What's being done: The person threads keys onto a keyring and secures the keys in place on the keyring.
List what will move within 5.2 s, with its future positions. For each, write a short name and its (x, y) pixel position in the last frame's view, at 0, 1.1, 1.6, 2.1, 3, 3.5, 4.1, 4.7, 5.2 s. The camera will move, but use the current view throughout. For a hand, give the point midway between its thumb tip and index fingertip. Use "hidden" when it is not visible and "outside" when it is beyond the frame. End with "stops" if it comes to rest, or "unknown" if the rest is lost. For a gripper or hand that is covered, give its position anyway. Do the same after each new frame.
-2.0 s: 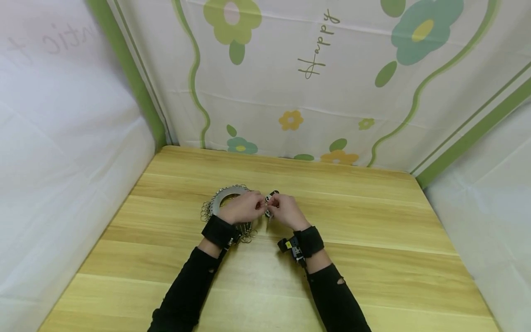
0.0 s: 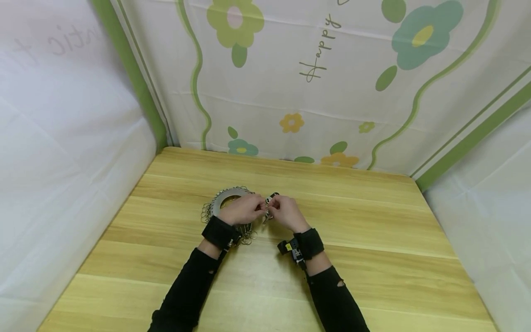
key with red tag: (267, 216) (267, 217) (267, 216) (267, 216) (270, 217) (274, 222) (271, 214) (269, 213) (277, 224)
left hand: (264, 214) (261, 214) (260, 215) (261, 215) (264, 216) (262, 217) (259, 214) (257, 211) (253, 211)
right hand: (268, 210) (266, 213) (268, 210) (265, 212) (269, 216) (270, 218) (272, 221) (275, 222) (281, 221)

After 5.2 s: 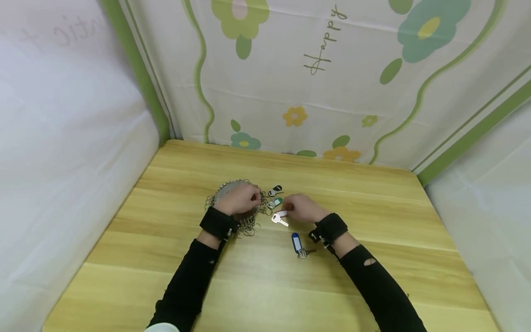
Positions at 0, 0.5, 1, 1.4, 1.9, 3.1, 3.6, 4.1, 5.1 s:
key with blue tag: (299, 246) (299, 246) (298, 245) (296, 245) (301, 241) (301, 246) (296, 243) (295, 246) (287, 219)
left hand: (257, 204) (253, 214) (256, 217) (256, 217) (253, 218) (257, 213) (257, 214) (258, 214) (262, 209)
right hand: (284, 214) (303, 230) (300, 252) (299, 254) (302, 253) (301, 251) (294, 249) (293, 247) (287, 214)

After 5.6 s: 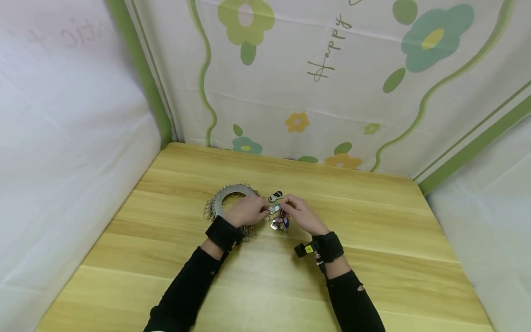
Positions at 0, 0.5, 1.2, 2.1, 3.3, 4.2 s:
key with blue tag: (285, 219) (282, 219) (276, 218) (276, 219) stops
right hand: (282, 209) (278, 210) (272, 213) (268, 211) (267, 216) (265, 217)

